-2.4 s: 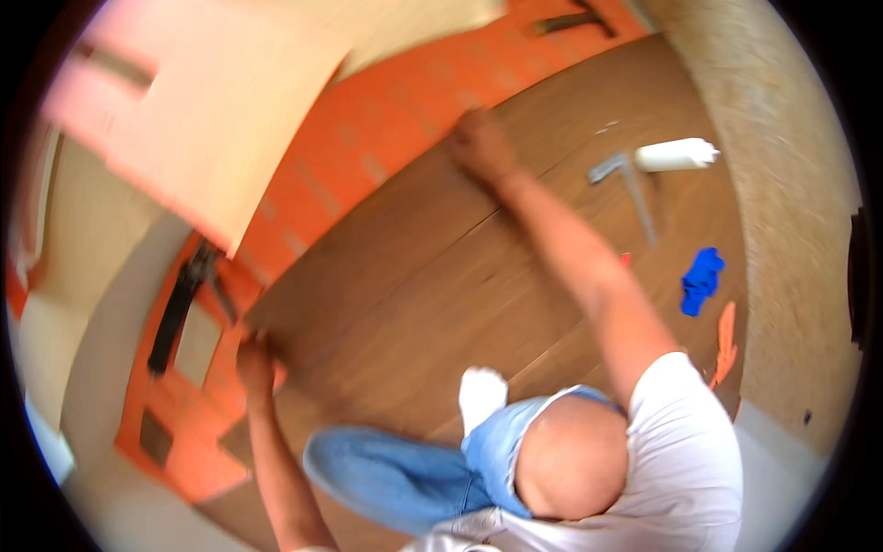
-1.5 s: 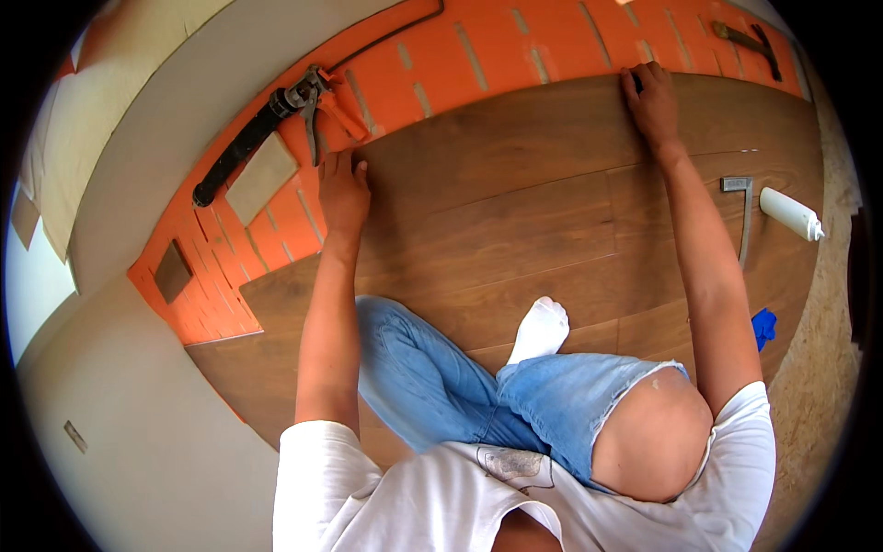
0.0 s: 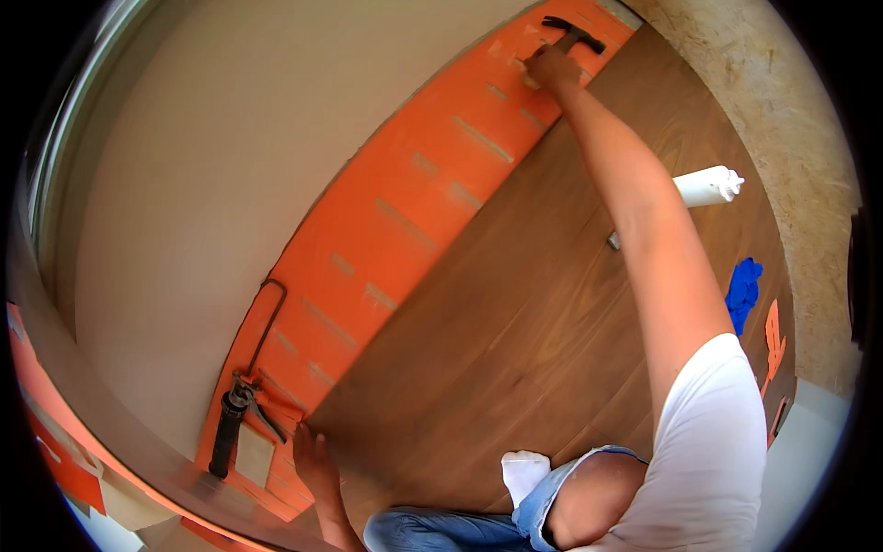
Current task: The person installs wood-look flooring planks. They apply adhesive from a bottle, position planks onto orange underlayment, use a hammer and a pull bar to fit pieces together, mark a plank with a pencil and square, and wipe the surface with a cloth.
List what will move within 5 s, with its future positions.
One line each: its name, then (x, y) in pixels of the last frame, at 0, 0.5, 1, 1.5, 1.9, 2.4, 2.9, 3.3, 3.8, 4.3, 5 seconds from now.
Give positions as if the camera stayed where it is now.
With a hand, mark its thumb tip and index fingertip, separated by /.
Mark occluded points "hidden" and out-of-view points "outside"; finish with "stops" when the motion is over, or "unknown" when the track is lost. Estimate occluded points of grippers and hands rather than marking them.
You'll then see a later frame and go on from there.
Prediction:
claw hammer: (563, 46) (601, 138) (349, 290) (362, 245) (376, 246) (409, 217) (359, 290) (359, 290) (372, 271) (378, 255) (274, 535)
blue cloth: (744, 293) (744, 293) (744, 293) (744, 293) (744, 293) (744, 293) (744, 293) (730, 292) (726, 319) (679, 351) (661, 371)
left hand: (320, 439)/(303, 425) (314, 427)/(301, 414) (310, 429)/(297, 415) (315, 431)/(300, 416) (328, 430)/(305, 419) (424, 450)/(391, 430) (330, 500)/(318, 488) (326, 510)/(317, 503) (345, 304)/(339, 279) (354, 272)/(353, 245) (286, 507)/(274, 501)
right hand: (525, 60)/(540, 56) (598, 154)/(578, 134) (396, 238)/(397, 230) (378, 246)/(371, 244) (385, 237)/(378, 234) (372, 254)/(370, 246) (589, 295)/(584, 282) (712, 306)/(729, 296) (705, 306)/(710, 301) (639, 284)/(650, 268) (574, 254)/(574, 232)

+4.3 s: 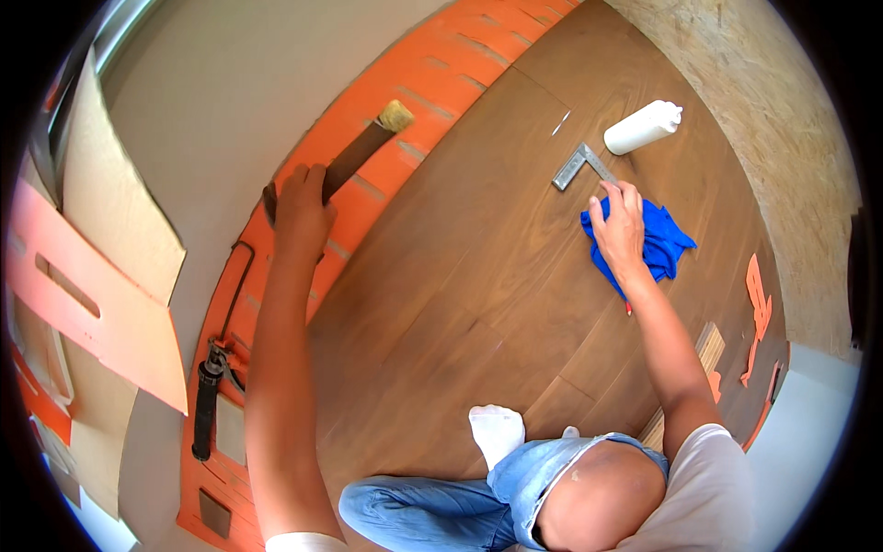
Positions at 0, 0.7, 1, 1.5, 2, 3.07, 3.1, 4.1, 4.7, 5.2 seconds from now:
claw hammer: (338, 168) (253, 497) (276, 474) (294, 483) (291, 476) (294, 480) (288, 487) (320, 229) (323, 218) (309, 233)
blue cloth: (643, 243) (625, 253) (625, 253) (625, 253) (625, 253) (625, 253) (625, 253) (582, 137) (574, 145) (494, 242)
left hand: (321, 206)/(319, 180) (267, 472)/(255, 468) (291, 464)/(281, 455) (295, 474)/(284, 466) (296, 470)/(281, 460) (300, 477)/(284, 468) (300, 480)/(281, 470) (330, 237)/(321, 217) (326, 229)/(314, 202) (309, 303)/(299, 277)
right hand: (595, 200)/(604, 184) (528, 181)/(525, 160) (545, 180)/(543, 162) (570, 111)/(561, 89) (579, 110)/(565, 90) (584, 115)/(571, 101) (587, 129)/(577, 115) (606, 112)/(600, 103) (567, 141)/(555, 118) (506, 246)/(472, 224)

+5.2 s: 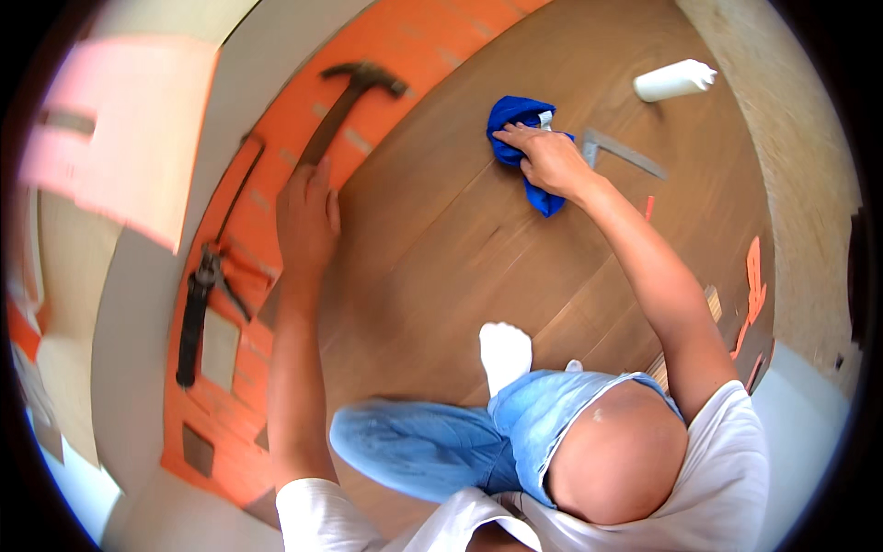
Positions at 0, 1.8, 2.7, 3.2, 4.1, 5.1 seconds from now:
blue cloth: (526, 149) (324, 377) (539, 283) (528, 293) (517, 295) (517, 295)
red pencil: (650, 208) (650, 208) (650, 208) (650, 208) (656, 215) (513, 367)
left hand: (322, 196)/(316, 166) (330, 463)/(326, 466) (330, 462)/(326, 467) (323, 458)/(322, 463) (358, 451)/(332, 454) (366, 447)/(337, 445)
right hand: (533, 160)/(500, 134) (335, 392)/(310, 394) (547, 271)/(529, 249) (523, 277)/(524, 249) (648, 223)/(654, 213) (536, 360)/(515, 351)

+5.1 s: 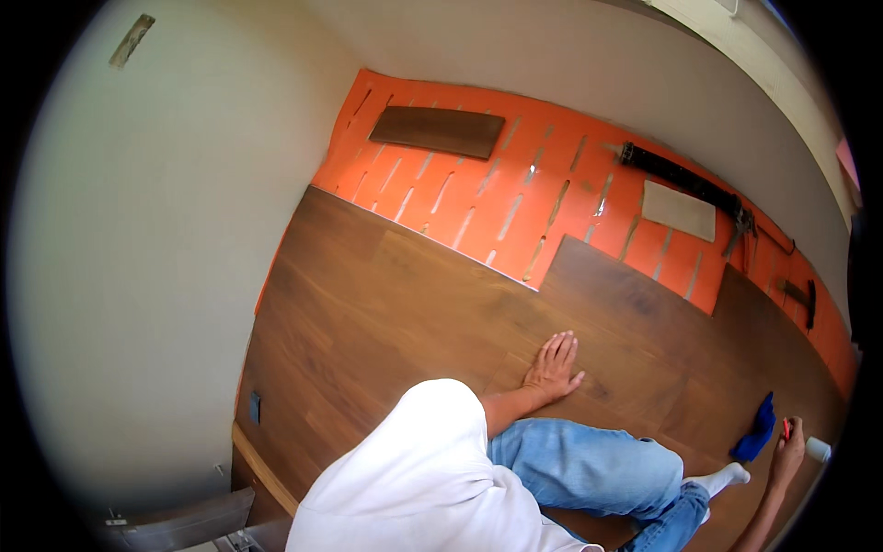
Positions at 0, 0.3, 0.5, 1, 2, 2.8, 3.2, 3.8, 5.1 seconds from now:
red pencil: (786, 429) outside outside (457, 545) hidden outside outside outside outside
left hand: (581, 372)/(575, 338) (590, 359)/(584, 328) (572, 353)/(574, 326) (532, 394)/(553, 376) (509, 398)/(515, 405) (677, 513)/(709, 478) outside outside outside
right hand: (785, 438)/(790, 425) outside/(707, 545) outside (461, 544)/(458, 538) outside outside outside outside outside

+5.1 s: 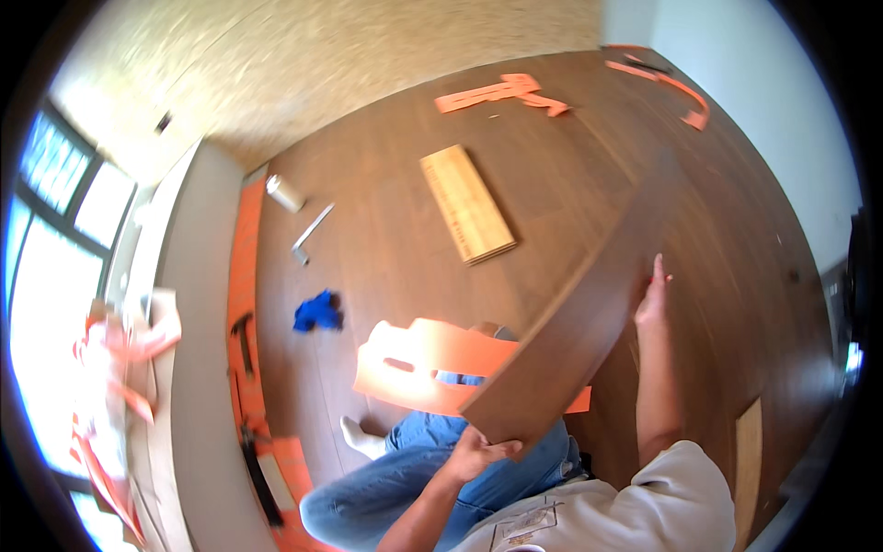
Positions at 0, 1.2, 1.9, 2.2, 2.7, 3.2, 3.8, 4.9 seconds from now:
red pencil: (666, 279) (696, 246) (669, 246) (661, 244) (716, 199) (662, 217) (620, 244) hidden
brown wood-look plank: (586, 320) (658, 285) (653, 283) (673, 271) (703, 234) (653, 247) (617, 242) (541, 214)
slotted orange underlayment scrap: (441, 368) (466, 421) (538, 399) (546, 414) (618, 363) (596, 474) stops
left hand: (523, 439)/(523, 416) (500, 443)/(526, 407) (543, 396)/(547, 385) (531, 389)/(520, 367) (602, 378)/(580, 346) (324, 541)/(319, 530) (442, 516)/(414, 522) (447, 507)/(417, 519)
right hand: (661, 257)/(644, 255) (681, 232)/(666, 234) (652, 232)/(637, 237) (662, 216)/(658, 234) (693, 193)/(683, 200) (642, 209)/(638, 221) (592, 247)/(583, 254) (542, 212)/(540, 208)

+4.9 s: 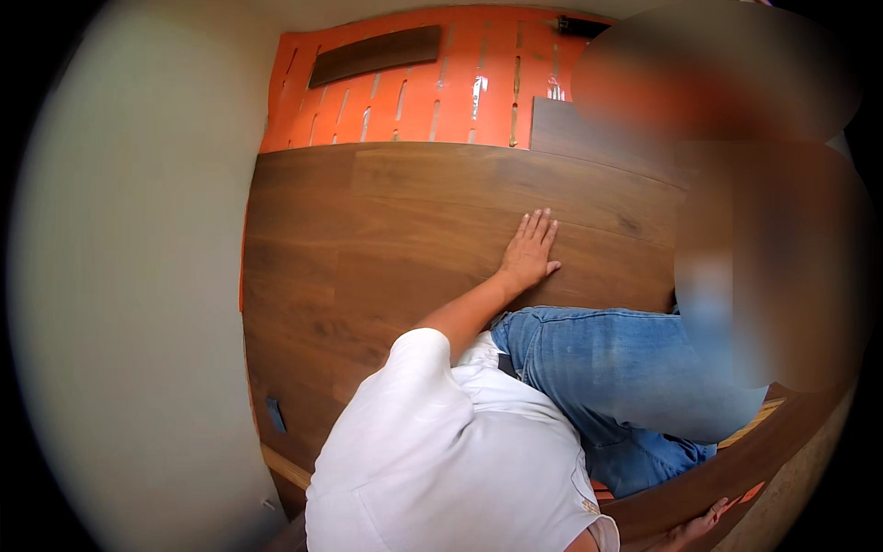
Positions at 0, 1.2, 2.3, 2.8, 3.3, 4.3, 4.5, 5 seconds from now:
red pencil: hidden (674, 498) (676, 491) (676, 484) (691, 452) (721, 486) (767, 502) (800, 282)
brown wood-look plank: (717, 483) (701, 435) (696, 435) (695, 429) (685, 421) (715, 432) (781, 407) (716, 217)
left hand: (557, 266)/(554, 223) (513, 260)/(511, 220) (524, 255)/(527, 214) (524, 262)/(525, 225) (621, 301)/(642, 277) (437, 275)/(426, 249) (445, 271)/(433, 247) (426, 271)/(420, 255)
right hand: (726, 499)/(723, 490) (682, 481)/(671, 496) (683, 475)/(683, 478) (684, 470)/(684, 474) (691, 438)/(688, 443) (733, 464)/(724, 477) (779, 477)/(773, 485) (786, 262)/(796, 278)

